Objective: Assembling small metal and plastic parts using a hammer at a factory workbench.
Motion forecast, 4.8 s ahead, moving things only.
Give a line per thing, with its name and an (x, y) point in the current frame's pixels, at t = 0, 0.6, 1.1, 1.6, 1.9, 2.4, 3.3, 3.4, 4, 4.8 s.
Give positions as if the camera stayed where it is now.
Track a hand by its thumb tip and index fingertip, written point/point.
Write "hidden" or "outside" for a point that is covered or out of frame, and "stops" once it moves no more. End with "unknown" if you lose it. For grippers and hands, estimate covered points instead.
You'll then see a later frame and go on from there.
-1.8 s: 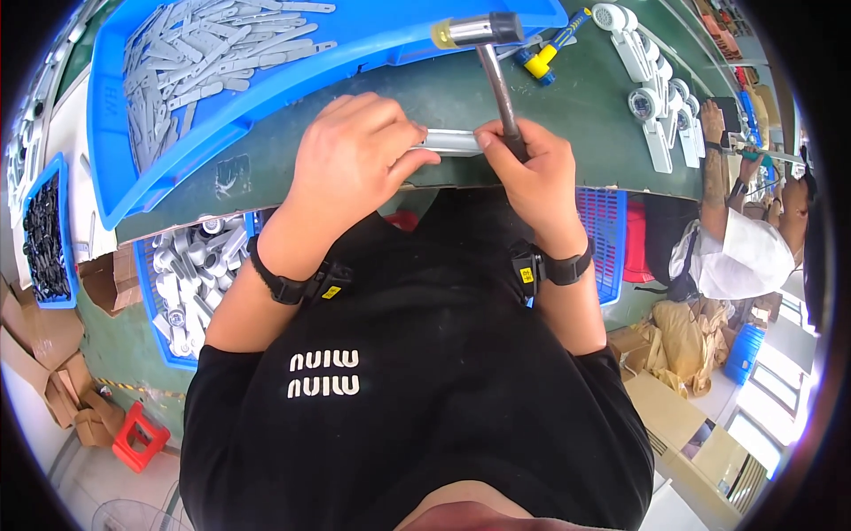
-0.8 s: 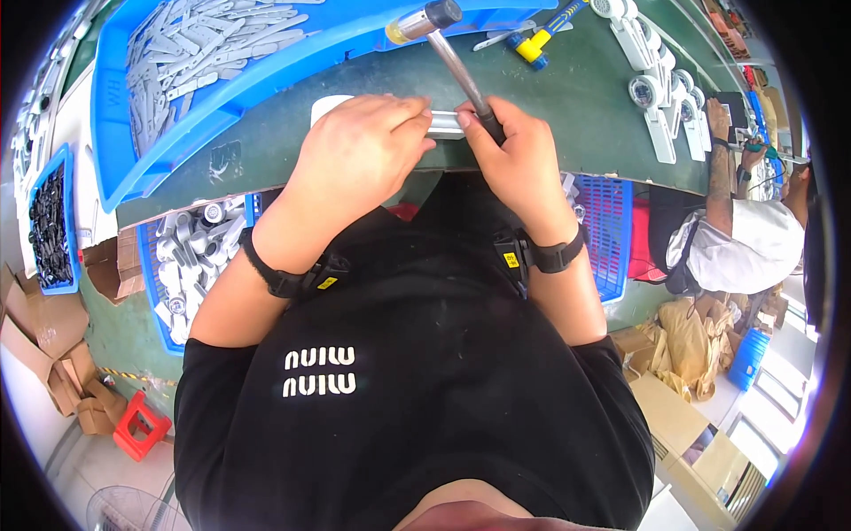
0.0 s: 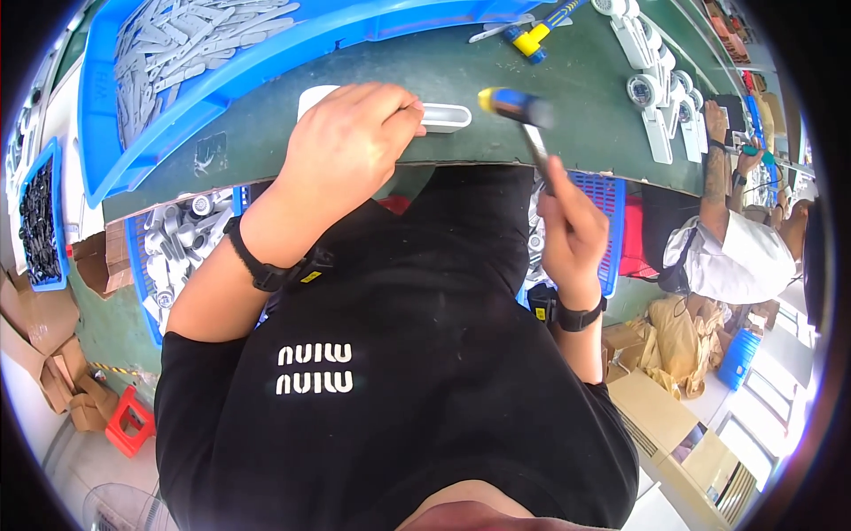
soft-faced hammer with steel shaft: (536, 143) (522, 131) (569, 136) (494, 118) (543, 87) (481, 108) (445, 126) (469, 121) (554, 111) (555, 90)
white plastic handheld fan housing: (392, 114) (389, 113) (433, 84) (434, 85) (436, 84) (424, 90) (428, 95) (428, 96) (435, 90) (355, 118)
flat gray cover strip: (435, 115) (430, 113) (402, 96) (403, 90) (405, 88) (384, 97) (377, 107) (386, 104) (396, 96) hidden
left hand: (407, 128)/(408, 119) (411, 124)/(409, 111) (375, 117)/(394, 110) (383, 111)/(390, 97) (384, 110)/(392, 95) (392, 112)/(375, 78) (395, 118)/(365, 62) (396, 118)/(365, 61) (391, 120)/(381, 93) (364, 47)/(359, 32)
right hand: (542, 201)/(544, 157) (543, 187)/(538, 145) (551, 185)/(559, 136) (525, 164)/(513, 117) (542, 161)/(542, 116) (518, 168)/(506, 121) (473, 178)/(445, 134) (477, 179)/(455, 132) (539, 179)/(546, 126) (542, 132)/(530, 102)

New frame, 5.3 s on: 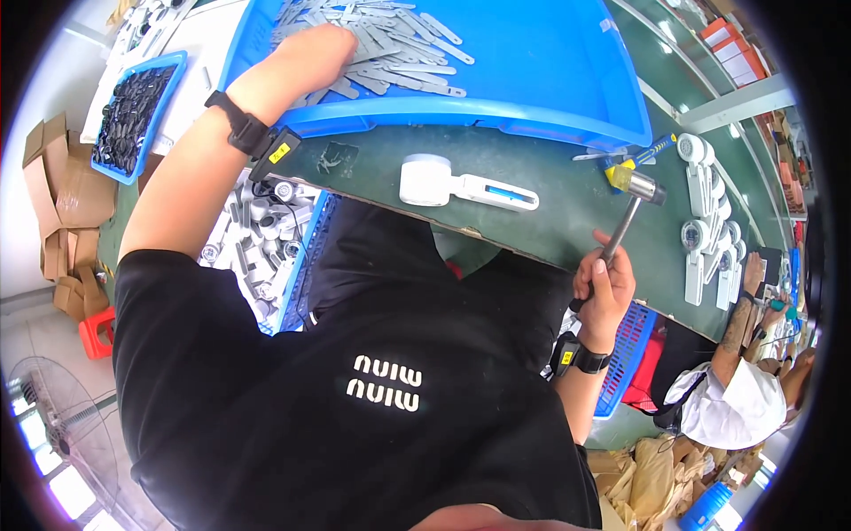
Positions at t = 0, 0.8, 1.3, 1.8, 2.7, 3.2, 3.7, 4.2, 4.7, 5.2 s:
soft-faced hammer with steel shaft: (622, 228) (621, 222) (608, 170) (569, 148) (543, 147) (540, 150) (597, 239) (610, 235) (551, 228) (605, 238)
white plastic handheld fan housing: (463, 187) (463, 187) (492, 195) (467, 189) (477, 188) (470, 179) (474, 181) (473, 181) (471, 179) (476, 188)
flat gray cover strip: hidden hidden (522, 194) (495, 188) (497, 187) (504, 187) (509, 189) (509, 190) (505, 189) (514, 209)
left hand: (336, 66)/(340, 56) (346, 40)/(354, 30) (478, 193)/(508, 179) (478, 199)/(493, 150) (479, 199)/(472, 186) (489, 204)/(487, 189) (487, 200)/(486, 193) (489, 200)/(487, 193) (485, 201)/(485, 190) (477, 204)/(504, 197)
right hand: (596, 258)/(595, 229) (587, 251)/(591, 227) (557, 202)/(553, 183) (531, 188)/(529, 190) (522, 188)/(524, 188) (522, 188)/(524, 187) (580, 278)/(599, 242) (581, 280)/(598, 249) (558, 274)/(569, 239) (574, 272)/(594, 240)

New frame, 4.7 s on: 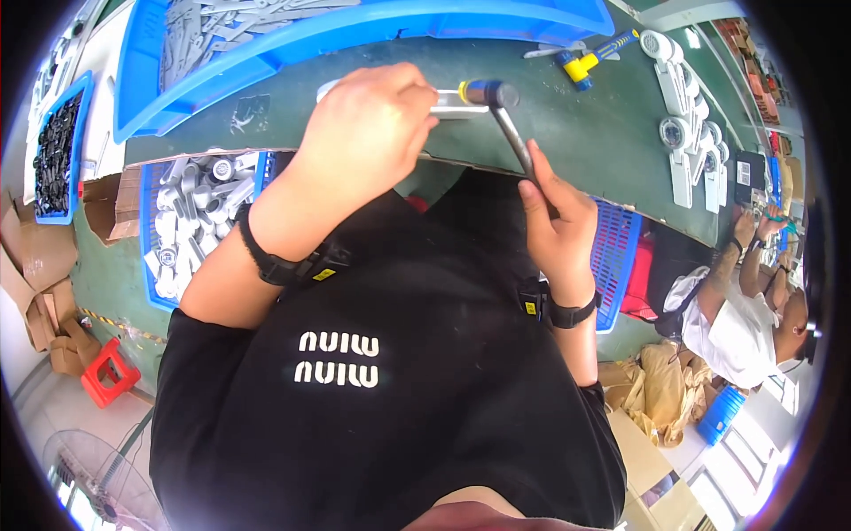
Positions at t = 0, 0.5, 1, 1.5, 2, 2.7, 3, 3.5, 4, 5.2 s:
soft-faced hammer with steel shaft: (512, 135) (579, 139) (543, 130) (586, 138) (519, 127) (526, 124) (524, 122) (456, 107) (502, 125) (711, 201)
white plastic handheld fan housing: (410, 100) (417, 108) (467, 96) (471, 96) (467, 94) (461, 93) (460, 94) (468, 93) (469, 93) hidden
flat gray cover strip: (447, 98) (463, 119) (435, 88) (438, 89) (435, 87) (422, 89) (421, 89) (423, 89) (428, 90) hidden
left hand: (425, 116)/(424, 103) (417, 121)/(448, 108) (412, 106)/(421, 80) (410, 99)/(421, 90) (413, 98)/(421, 88) (423, 103)/(407, 64) (418, 103)/(405, 63) (422, 107)/(406, 57) (419, 105)/(406, 46) (129, 193)/(127, 204)
right hand: (530, 187)/(537, 145) (549, 182)/(566, 143) (538, 185)/(550, 143) (552, 188)/(562, 150) (538, 185)/(546, 143) (536, 182)/(540, 142) (531, 179)/(531, 136) (498, 158)/(493, 113) (491, 164)/(491, 116) (673, 195)/(679, 189)

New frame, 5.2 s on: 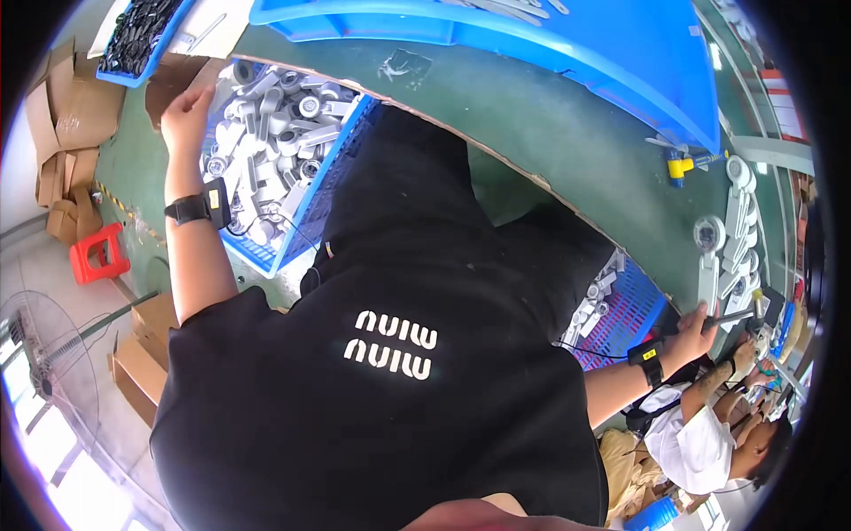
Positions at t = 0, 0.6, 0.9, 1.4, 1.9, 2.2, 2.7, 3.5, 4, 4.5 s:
soft-faced hammer with steel shaft: (729, 317) (616, 152) (648, 161) (660, 171) (653, 170) (652, 168) (682, 211) (648, 148) (629, 140) (629, 134)
white plastic handheld fan housing: (709, 262) (543, 139) (546, 142) (546, 142) (546, 142) (546, 142) (546, 142) (554, 152) (551, 148) (551, 141)
flat gray cover strip: hidden hidden hidden hidden hidden hidden (613, 138) (582, 159) (581, 158) (588, 162)
left hand: (214, 87)/(206, 97) outside outside outside outside outside (581, 100)/(605, 104) (558, 165)/(564, 141) (565, 162)/(566, 143) (572, 166)/(579, 156)
right hand: (700, 300)/(706, 297) (601, 192)/(610, 166) (610, 199)/(616, 170) (617, 201)/(624, 174) (613, 198)/(618, 173) (614, 199)/(620, 174) (623, 200)/(631, 165) (603, 170)/(601, 171) (598, 166)/(594, 170) (596, 161)/(593, 167)

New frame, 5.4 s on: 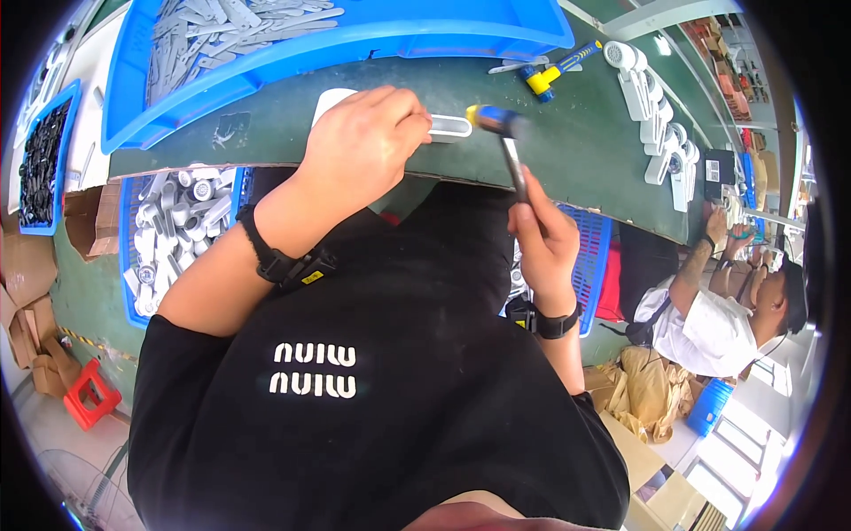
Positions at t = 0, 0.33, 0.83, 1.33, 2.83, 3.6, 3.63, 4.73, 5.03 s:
soft-faced hammer with steel shaft: (513, 162) (534, 151) (582, 147) (528, 139) (599, 145) (492, 140) (501, 134) (539, 123) (543, 123)
white plastic handheld fan housing: (398, 119) (396, 119) (395, 121) (456, 106) (460, 110) (453, 115) (454, 115) (365, 98) (370, 97)
flat gray cover strip: (441, 125) (439, 123) (444, 128) (429, 102) (429, 107) (416, 112) (418, 111) hidden hidden
left hand: (418, 132)/(414, 130) (416, 130)/(414, 125) (410, 137)/(428, 119) (407, 124)/(417, 107) (410, 122)/(416, 99) (419, 127)/(412, 87) (418, 127)/(411, 88) (444, 127)/(443, 105) (278, 13)/(281, 3)
right hand: (518, 207)/(522, 167) (522, 204)/(529, 166) (562, 193)/(562, 144) (532, 191)/(533, 152) (549, 187)/(559, 148) (530, 185)/(535, 141) (529, 184)/(533, 141) (527, 158)/(528, 120) (520, 158)/(512, 127)

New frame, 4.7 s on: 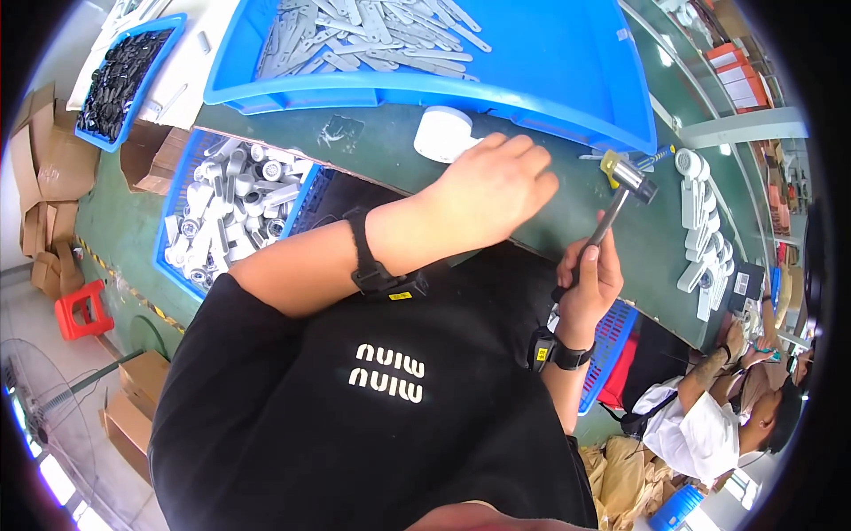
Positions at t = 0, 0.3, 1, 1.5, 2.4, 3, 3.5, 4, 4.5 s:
soft-faced hammer with steel shaft: (609, 216) (611, 217) (608, 222) (613, 176) (577, 154) (550, 156) (542, 162) (562, 174) (630, 255)
white plastic handheld fan housing: (471, 149) (478, 151) (478, 151) (500, 170) (480, 180) (489, 183) (480, 173) stops
flat gray cover strip: hidden hidden (377, 42) (541, 178) (512, 180) (513, 185) (520, 187) (525, 191) (526, 191)
left hand: (536, 201)/(542, 182) (420, 41)/(424, 32) (357, 17)/(363, 12) (502, 164)/(519, 164) (500, 190)/(495, 159) (499, 194)/(491, 175) (503, 200)/(506, 183) (503, 196)/(502, 187) (504, 191)/(500, 188)
right hand: (592, 245)/(600, 210) (585, 243)/(584, 212) (573, 246)/(573, 219) (567, 199)/(560, 181) (544, 188)/(542, 186) (534, 193)/(537, 191) (532, 194)/(534, 193) (548, 219)/(565, 192) (587, 294)/(614, 261)

